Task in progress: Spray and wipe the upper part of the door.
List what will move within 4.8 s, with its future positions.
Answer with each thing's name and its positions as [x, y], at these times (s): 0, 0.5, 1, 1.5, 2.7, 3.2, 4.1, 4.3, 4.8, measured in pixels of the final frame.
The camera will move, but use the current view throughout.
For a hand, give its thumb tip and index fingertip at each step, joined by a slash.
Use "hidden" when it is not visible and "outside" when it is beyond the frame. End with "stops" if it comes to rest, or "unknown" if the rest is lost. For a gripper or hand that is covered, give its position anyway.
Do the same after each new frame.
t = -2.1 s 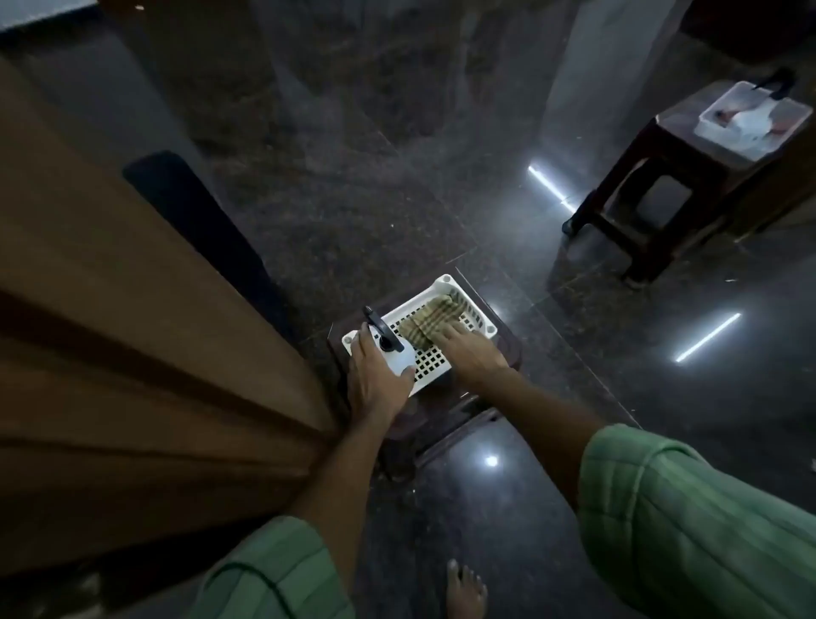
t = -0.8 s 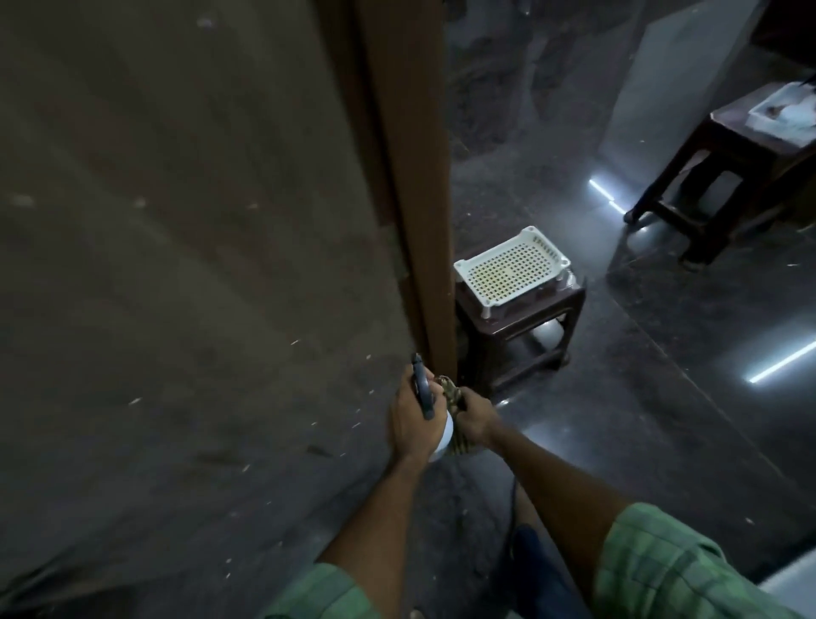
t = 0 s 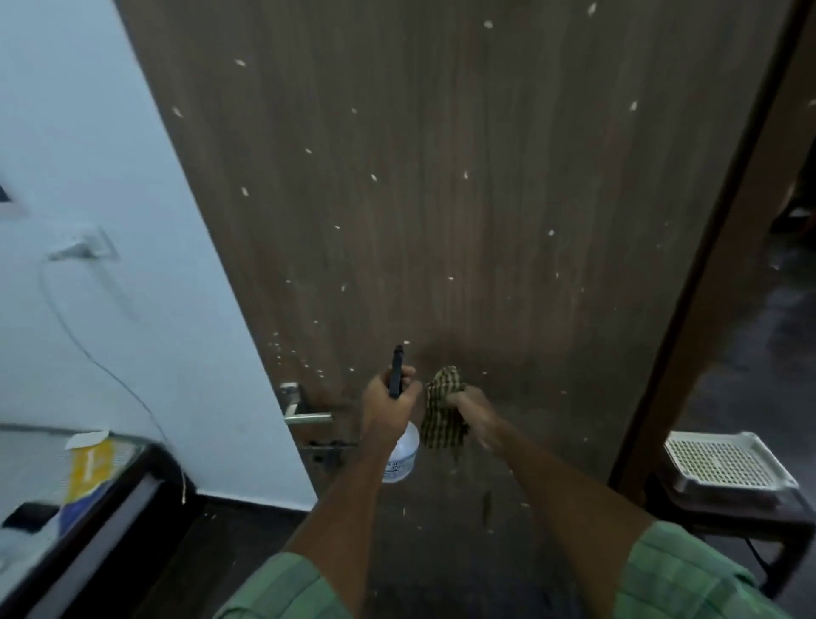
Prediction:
white spray bottle with black nozzle: [400, 444] [286, 326] [149, 125] outside outside outside outside outside outside
checkered cloth: [442, 408] [346, 211] outside outside outside outside outside outside outside
left hand: [413, 388]/[414, 381] [304, 241]/[298, 256] outside/[151, 10] outside outside outside outside outside outside
right hand: [449, 407]/[440, 404] [345, 211]/[359, 209] outside outside outside outside outside outside outside

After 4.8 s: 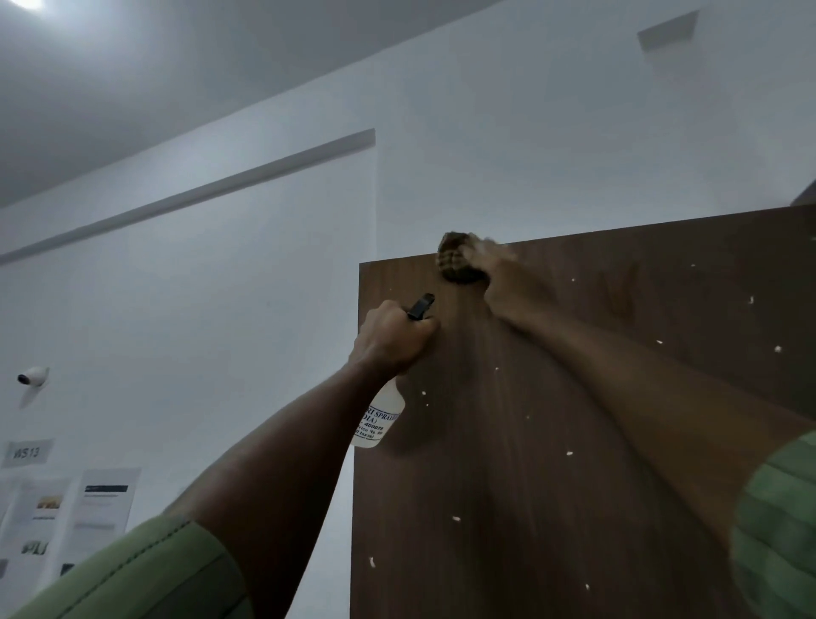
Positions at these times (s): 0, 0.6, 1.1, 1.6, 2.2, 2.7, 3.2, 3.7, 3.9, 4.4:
white spray bottle with black nozzle: [381, 406] [432, 409] [446, 392] [484, 389] [547, 376] [578, 372] [606, 388] [628, 367] [645, 365] [708, 357]
checkered cloth: [456, 258] [487, 279] [522, 241] [518, 281] [590, 229] [604, 250] [656, 304] [687, 221] [708, 302] [752, 231]
left hand: [429, 318]/[416, 339] [481, 316]/[468, 337] [497, 302]/[483, 321] [539, 297]/[520, 316] [600, 286]/[578, 306] [640, 276]/[610, 295] [675, 291]/[639, 310] [695, 273]/[663, 292] [714, 266]/[685, 286] [785, 257]/[748, 277]
right hand: [504, 279]/[462, 244] [542, 289]/[492, 265] [574, 268]/[534, 231] [578, 313]/[527, 278] [645, 250]/[598, 212] [664, 279]/[614, 239] [713, 307]/[645, 273] [757, 249]/[701, 206] [772, 311]/[696, 275] outside/[767, 214]

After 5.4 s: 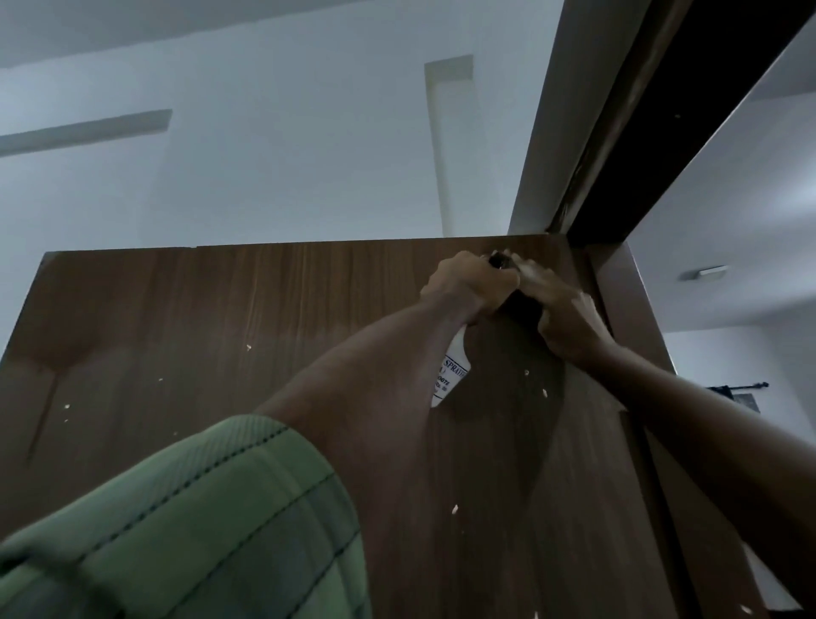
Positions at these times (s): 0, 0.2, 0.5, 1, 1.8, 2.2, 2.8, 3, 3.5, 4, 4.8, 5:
white spray bottle with black nozzle: [453, 362] [460, 372] [468, 378] [459, 417] [442, 436] [411, 441] [356, 451] [327, 459] [333, 464] [392, 476] [327, 480] [285, 484]
checkered cloth: [520, 301] [521, 237] [532, 256] [538, 281] [524, 377] [486, 387] [457, 304] [417, 395] [421, 354] [515, 349] [412, 323] [387, 299]
left hand: [508, 274]/[492, 286] [513, 289]/[500, 299] [525, 298]/[509, 306] [542, 364]/[515, 371] [507, 349]/[490, 357] [473, 351]/[461, 357] [421, 354]/[406, 362] [409, 357]/[390, 370] [410, 359]/[396, 368] [456, 373]/[436, 384] [396, 376]/[379, 390] [362, 380]/[345, 393]
right hand: [547, 306]/[513, 269] [561, 272]/[535, 223] [581, 288]/[544, 242] [583, 306]/[548, 271] [591, 405]/[540, 359] [542, 407]/[500, 370] [510, 346]/[477, 291] [476, 405]/[424, 360] [472, 366]/[417, 327] [567, 382]/[533, 345] [450, 346]/[431, 320] [420, 315]/[399, 281]

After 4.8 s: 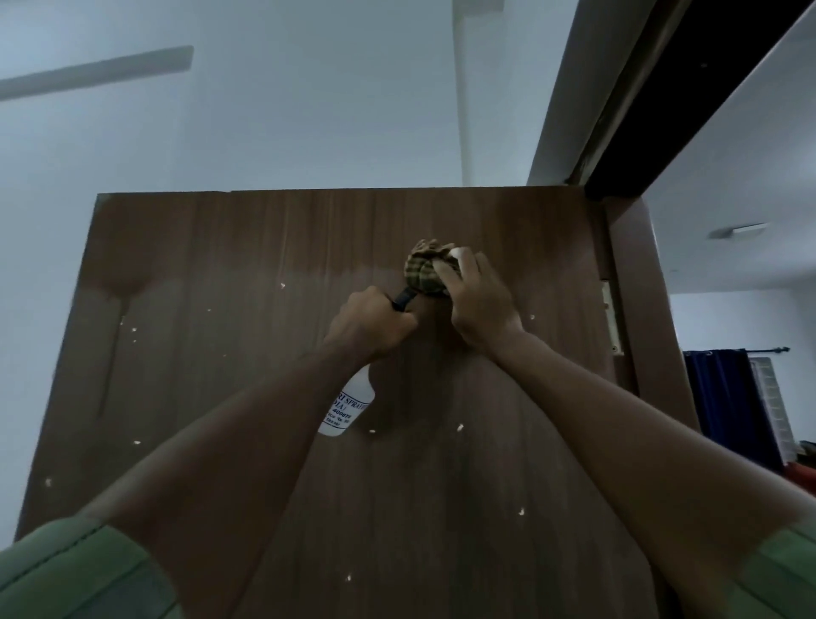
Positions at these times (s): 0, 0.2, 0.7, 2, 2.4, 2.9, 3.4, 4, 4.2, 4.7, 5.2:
white spray bottle with black nozzle: [352, 397] [317, 397] [259, 393] [88, 391] [44, 407] outside outside outside outside outside outside
checkered cloth: [428, 268] [407, 244] [355, 330] [276, 257] [241, 267] [180, 288] [124, 352] [115, 278] [81, 348] [94, 266] [140, 279]
left hand: [413, 314]/[397, 326] [383, 316]/[367, 327] [328, 302]/[312, 326] [180, 306]/[162, 326] [146, 328]/[121, 348] [92, 331]/[52, 353] [51, 328]/[9, 348] [7, 331]/outside [3, 337]/outside outside [30, 299]/[8, 323]
right hand: [463, 290]/[446, 265] [436, 261]/[418, 228] [372, 317]/[351, 307] [310, 276]/[282, 251] [277, 282]/[243, 255] [210, 309]/[181, 284] [163, 350]/[116, 341] [153, 299]/[120, 267] [105, 336]/[64, 335] [111, 270]/[98, 251] [178, 297]/[148, 269]

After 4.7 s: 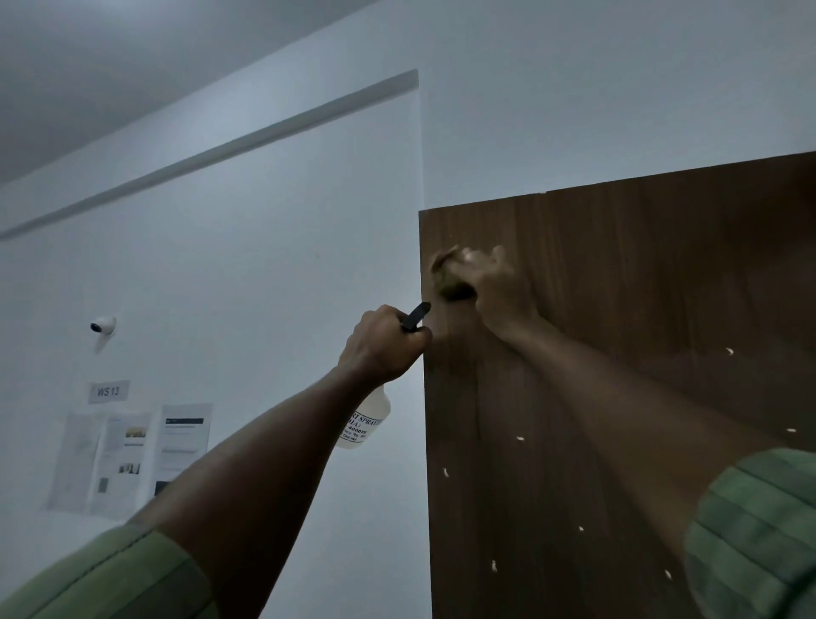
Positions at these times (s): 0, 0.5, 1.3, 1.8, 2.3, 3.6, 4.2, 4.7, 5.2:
white spray bottle with black nozzle: [366, 412] [393, 392] [375, 489] [371, 488] [401, 482] [463, 458] [527, 465] [582, 466] [616, 456]
checkered cloth: [451, 276] [488, 284] [443, 383] [433, 441] [472, 428] [561, 366] [585, 424] [643, 427] [685, 344]
left hand: [420, 331]/[403, 349] [442, 308]/[431, 331] [436, 402]/[418, 428] [422, 395]/[405, 417] [449, 394]/[438, 416] [510, 369]/[504, 383] [574, 371]/[566, 386] [630, 369]/[615, 388] [680, 354]/[651, 374]
right hand: [471, 277]/[450, 262] [528, 299]/[495, 275] [472, 387]/[440, 376] [468, 426]/[430, 429] [501, 418]/[478, 424] [611, 373]/[567, 353] [631, 419]/[594, 416] [681, 414]/[644, 413] [741, 359]/[696, 336]

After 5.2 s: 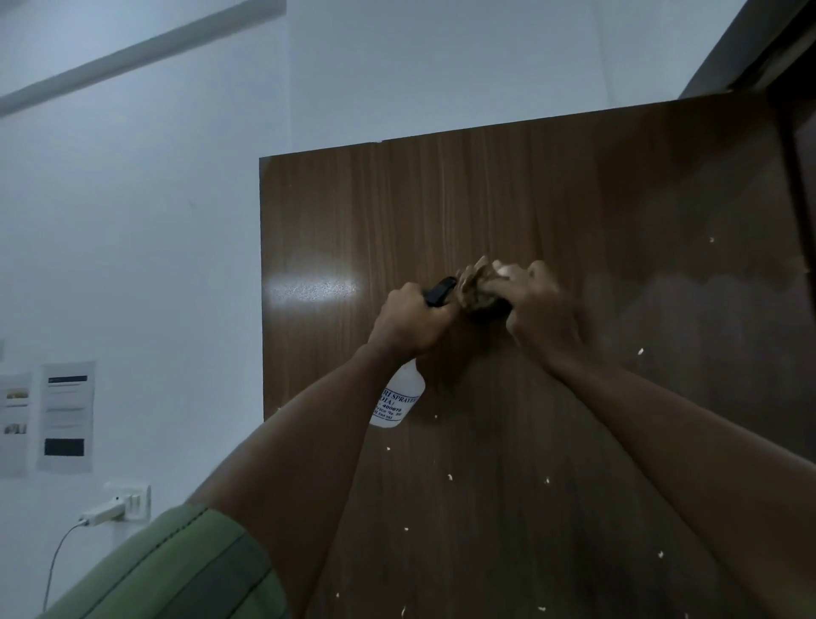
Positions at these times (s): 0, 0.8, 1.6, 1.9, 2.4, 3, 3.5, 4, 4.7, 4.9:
white spray bottle with black nozzle: [400, 388] [437, 383] [488, 363] [515, 355] [539, 376] [571, 396] [595, 388] [621, 397] [674, 387] [685, 381]
checkered cloth: [481, 290] [522, 302] [576, 287] [578, 364] [620, 304] [634, 320] [646, 355] [693, 314] [726, 336] [757, 254]
left hand: [457, 299]/[441, 317] [489, 297]/[477, 311] [537, 276]/[520, 286] [579, 263]/[551, 279] [593, 288]/[571, 299] [624, 304]/[598, 316] [646, 299]/[631, 316] [681, 307]/[654, 324] [722, 295]/[709, 314] [738, 287]/[723, 308]
right hand: [522, 302]/[489, 283] [567, 308]/[534, 292] [628, 289]/[591, 279] [609, 356]/[585, 357] [663, 301]/[629, 295] [670, 326]/[638, 309] [690, 359]/[655, 348] [733, 320]/[702, 301] [784, 349]/[749, 328] [812, 276]/[775, 252]

